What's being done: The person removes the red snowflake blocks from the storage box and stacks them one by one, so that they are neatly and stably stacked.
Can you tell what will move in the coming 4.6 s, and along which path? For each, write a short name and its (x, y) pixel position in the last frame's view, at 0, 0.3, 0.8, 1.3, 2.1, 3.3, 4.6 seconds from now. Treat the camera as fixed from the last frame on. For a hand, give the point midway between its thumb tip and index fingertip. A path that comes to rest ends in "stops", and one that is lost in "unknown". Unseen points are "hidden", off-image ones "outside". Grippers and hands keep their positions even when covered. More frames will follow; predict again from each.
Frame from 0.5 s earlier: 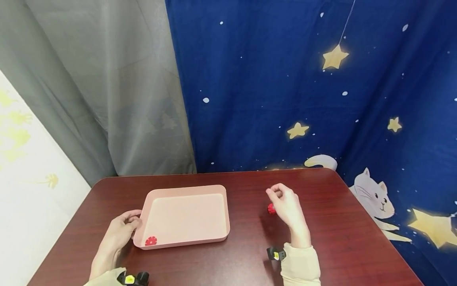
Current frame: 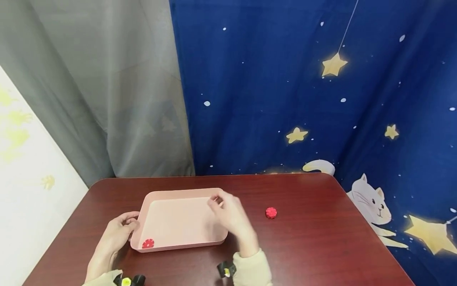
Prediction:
red snowflake block: (148, 244) (148, 244) (148, 244) (148, 244) hidden (178, 212) hidden
right hand: (206, 202) (173, 215) (156, 233) (145, 243) (146, 246) (178, 212) unknown

